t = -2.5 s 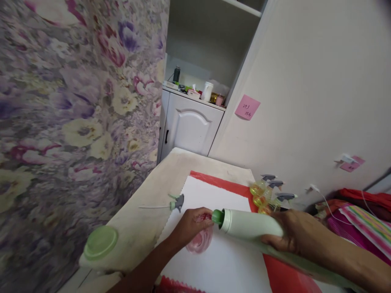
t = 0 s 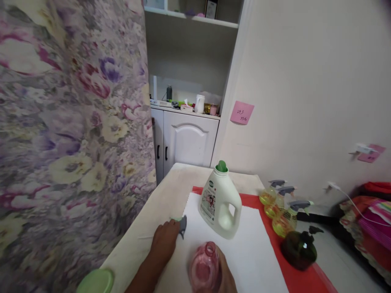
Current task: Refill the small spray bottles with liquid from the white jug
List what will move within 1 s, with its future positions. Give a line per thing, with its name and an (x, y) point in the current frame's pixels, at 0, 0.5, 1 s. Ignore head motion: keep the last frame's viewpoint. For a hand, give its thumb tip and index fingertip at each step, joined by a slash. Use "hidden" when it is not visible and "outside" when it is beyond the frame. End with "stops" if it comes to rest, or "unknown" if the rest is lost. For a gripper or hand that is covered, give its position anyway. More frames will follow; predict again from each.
grey and green spray head with tube: (181, 225) (185, 213) (190, 212)
left hand: (171, 232)/(179, 232) (185, 222)/(186, 212) (194, 224)/(195, 211)

